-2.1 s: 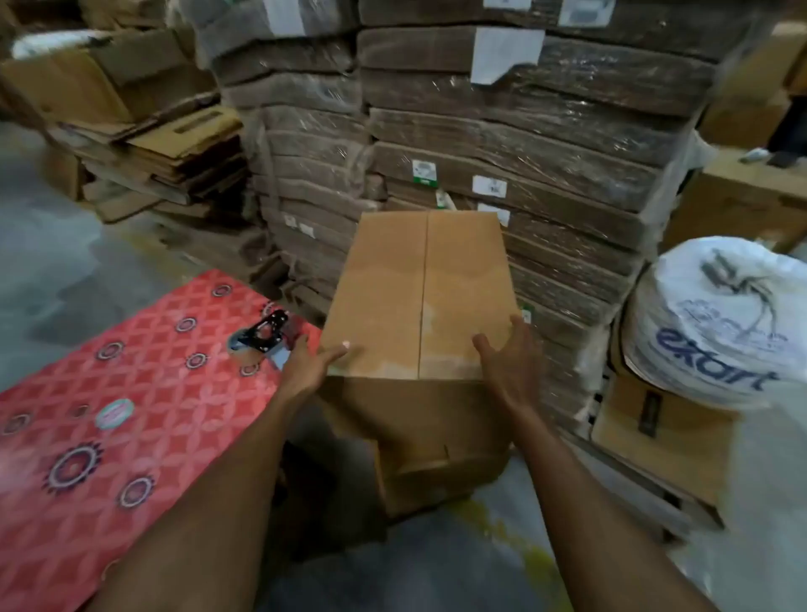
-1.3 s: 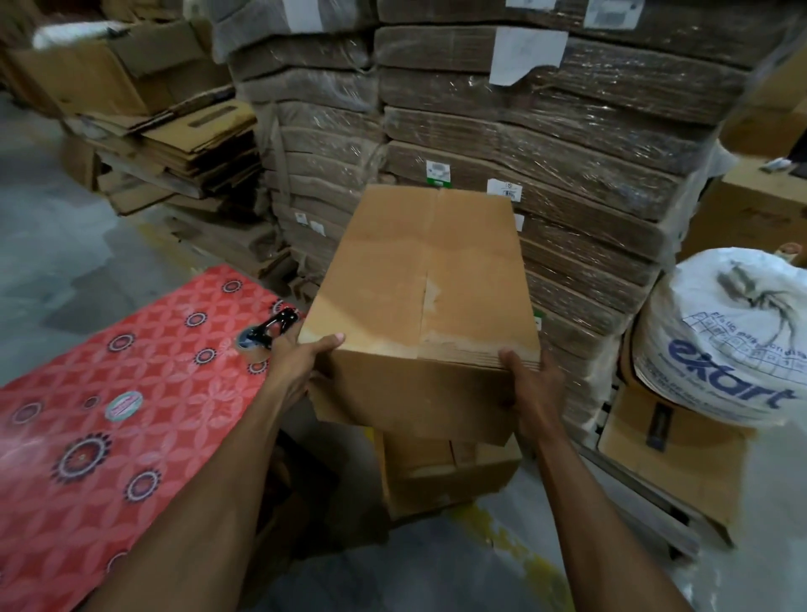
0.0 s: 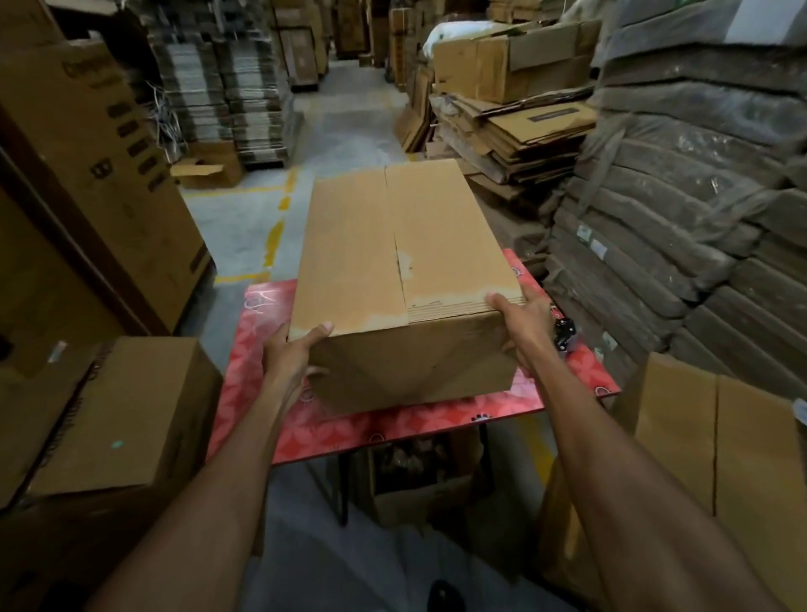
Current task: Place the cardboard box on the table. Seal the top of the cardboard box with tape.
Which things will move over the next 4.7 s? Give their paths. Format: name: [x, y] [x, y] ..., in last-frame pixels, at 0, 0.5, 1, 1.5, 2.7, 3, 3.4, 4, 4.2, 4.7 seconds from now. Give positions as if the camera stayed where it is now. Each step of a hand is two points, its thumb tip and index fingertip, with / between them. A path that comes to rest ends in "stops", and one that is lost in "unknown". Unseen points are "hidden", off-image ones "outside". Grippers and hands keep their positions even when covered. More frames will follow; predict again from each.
brown cardboard box: [403, 284] [414, 293] [409, 290] [454, 299] [417, 262] stops
handheld tape dispenser with clear tape roll: [562, 331] [548, 329] [546, 339] [542, 198] [398, 188] [406, 192] [427, 214] [417, 220] [415, 221] [413, 212]
left hand: [330, 326]/[318, 316] [364, 309]/[335, 289] [369, 295]/[332, 270] [435, 317]/[383, 298] [368, 211]/[369, 209] [374, 216]/[374, 209] [386, 195]/[383, 200] [385, 205]/[377, 213] [384, 208]/[379, 212] [390, 224]/[393, 216]
right hand: [488, 295]/[502, 281] [541, 351]/[542, 360] [538, 359]/[550, 372] [547, 231]/[549, 230] [397, 215]/[400, 219] [406, 220]/[406, 220] [421, 236]/[428, 243] [417, 239]/[423, 246] [418, 242]/[420, 241] [418, 234]/[420, 235]

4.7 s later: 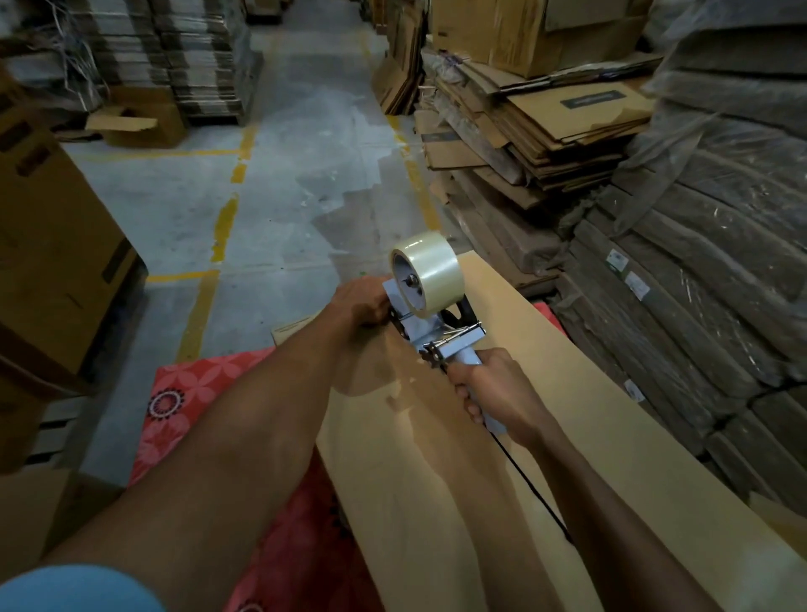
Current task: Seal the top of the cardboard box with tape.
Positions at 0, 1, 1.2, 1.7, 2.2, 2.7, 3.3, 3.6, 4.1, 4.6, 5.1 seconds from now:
handheld tape dispenser with clear tape roll: [435, 313] [425, 329] [464, 375] [457, 372] [503, 434] [504, 434] [571, 516] [579, 528] [661, 611] outside outside
left hand: [388, 309]/[392, 289] [371, 300]/[355, 247] [387, 270]/[356, 244] [412, 350]/[379, 281] [401, 297]/[368, 271] [421, 393]/[410, 330] [447, 366]/[410, 331] [469, 437]/[455, 370] [487, 440]/[475, 382] [520, 483]/[509, 420] [557, 555]/[552, 489]
right hand: [451, 376]/[457, 384] [447, 403]/[449, 404] [488, 451]/[494, 463] [483, 452]/[483, 457] [538, 538]/[540, 538] [544, 539]/[537, 530] outside outside outside outside outside

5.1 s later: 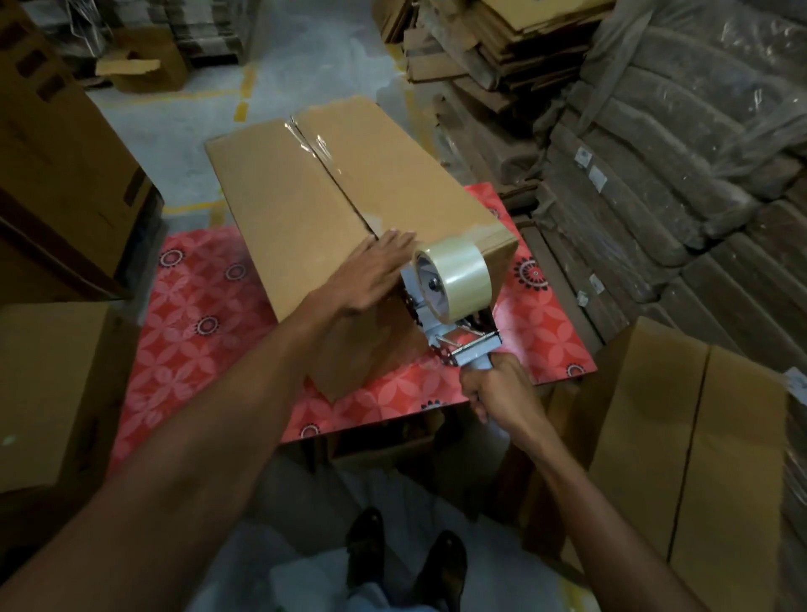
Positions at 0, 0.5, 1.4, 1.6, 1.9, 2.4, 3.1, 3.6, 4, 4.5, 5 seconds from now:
brown cardboard box: [357, 233] [357, 233] [357, 233] [357, 233] [357, 233] [357, 233] [357, 233] [357, 233] [357, 233] [357, 233] [326, 257]
handheld tape dispenser with clear tape roll: [454, 315] [460, 326] [547, 307] [540, 304] [533, 304] stops
left hand: [405, 269]/[414, 240] [413, 275]/[420, 241] [420, 287]/[415, 242] [404, 296]/[398, 251] [374, 250]/[373, 228] [296, 152]/[293, 137] [285, 127]/[289, 108] [297, 154]/[301, 132] [324, 198]/[331, 173] [360, 232]/[359, 198] [344, 239]/[333, 208]
right hand: [464, 389]/[468, 392] [456, 408]/[461, 404] [532, 347]/[544, 356] [531, 342]/[544, 353] [506, 224]/[507, 220] [306, 162]/[306, 155] [291, 157]/[302, 140] [300, 189]/[319, 173] [309, 211]/[333, 198] [332, 269]/[358, 245] [344, 315]/[363, 286]

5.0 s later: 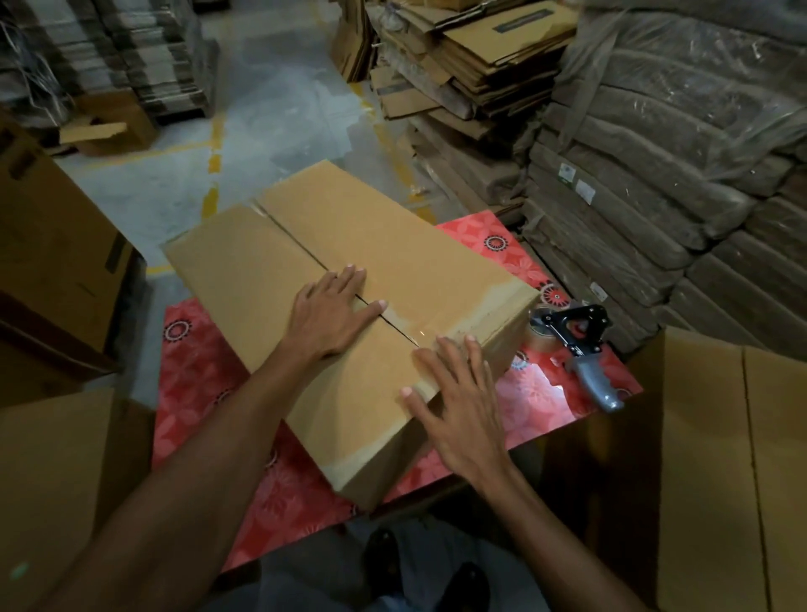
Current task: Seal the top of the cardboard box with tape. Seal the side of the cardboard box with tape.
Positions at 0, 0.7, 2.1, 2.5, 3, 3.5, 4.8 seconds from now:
brown cardboard box: [353, 315] [294, 356] [343, 323] stops
handheld tape dispenser with clear tape roll: [577, 341] [577, 341] [628, 190] [503, 177] [477, 196] [517, 206] [496, 207]
left hand: [383, 301]/[361, 268] [435, 344]/[429, 303] [504, 266]/[486, 256] [446, 185]/[451, 214] [435, 223]/[438, 230] [440, 170]/[443, 174] [479, 197]/[467, 204]
right hand: [405, 388]/[415, 351] [456, 332]/[465, 303] [597, 255]/[596, 256] [483, 247]/[485, 259] [464, 264]/[474, 267] [507, 263]/[511, 267] [499, 244]/[501, 254]

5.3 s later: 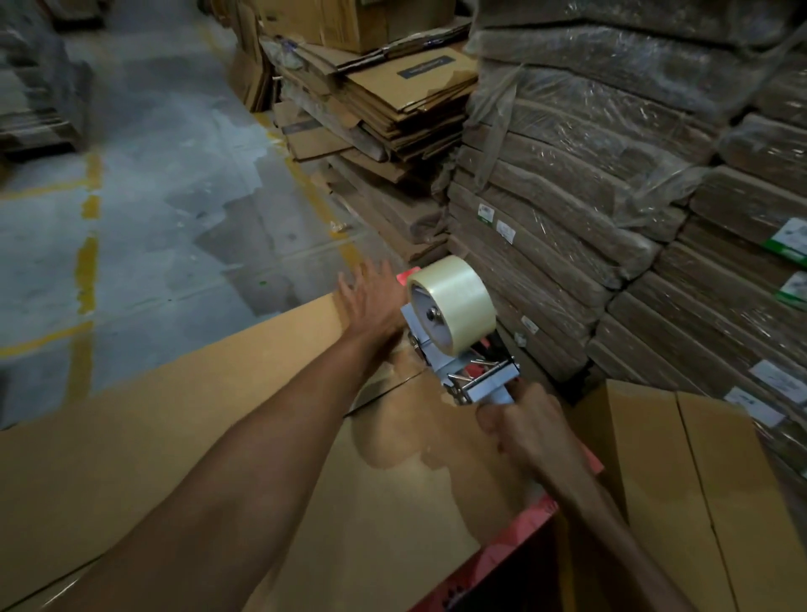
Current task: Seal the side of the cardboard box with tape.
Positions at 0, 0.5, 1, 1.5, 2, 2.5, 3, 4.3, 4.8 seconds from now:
handheld tape dispenser with clear tape roll: [460, 343] [423, 289] [494, 344] [541, 389] [535, 407] [559, 450] [593, 443] hidden [529, 415]
left hand: [406, 287]/[383, 259] [371, 292]/[362, 247] [431, 333]/[432, 293] [454, 322]/[448, 320] [484, 372]/[475, 350] [524, 401]/[508, 385] [550, 447]/[510, 414] [364, 270]/[368, 263] [367, 261]/[370, 268]
right hand: [484, 409]/[486, 423] [460, 359]/[465, 358] [529, 422]/[526, 435] [576, 511]/[579, 516] [602, 524]/[602, 522] [609, 572]/[602, 582] [599, 522]/[590, 535] [374, 298]/[374, 267] [374, 315]/[380, 281]

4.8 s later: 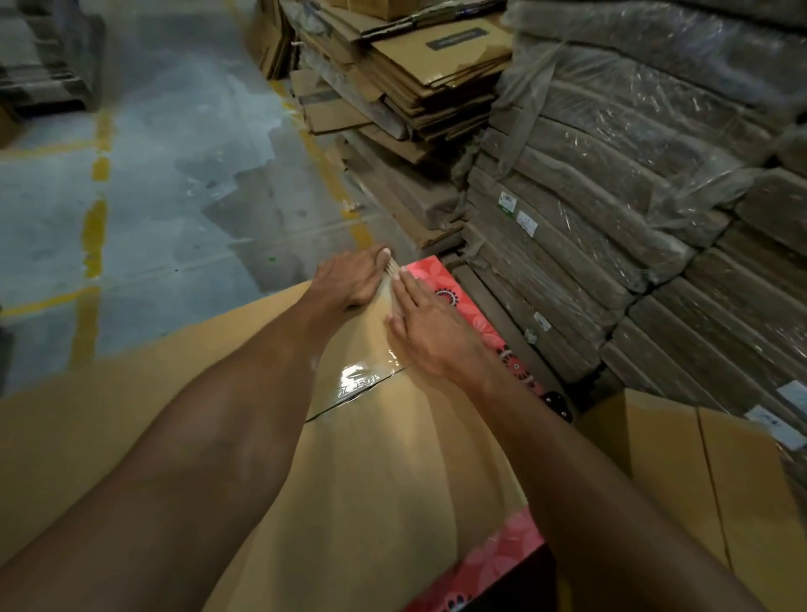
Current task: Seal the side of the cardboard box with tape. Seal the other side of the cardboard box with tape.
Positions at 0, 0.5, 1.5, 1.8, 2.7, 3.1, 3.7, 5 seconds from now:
brown cardboard box: [265, 448] [265, 448] [265, 448] [265, 448] [282, 464] [226, 427] [286, 449] [220, 510]
left hand: [386, 249]/[387, 257] [406, 322]/[412, 284] [467, 406]/[465, 356] [467, 406]/[452, 356] [110, 443]/[88, 379] outside outside [472, 462]/[469, 401]
right hand: [391, 310]/[400, 273] [413, 346]/[418, 304] [492, 462]/[491, 403] [518, 539]/[564, 475] outside [191, 598]/[326, 470] [287, 611]/[312, 566] [472, 451]/[458, 392]

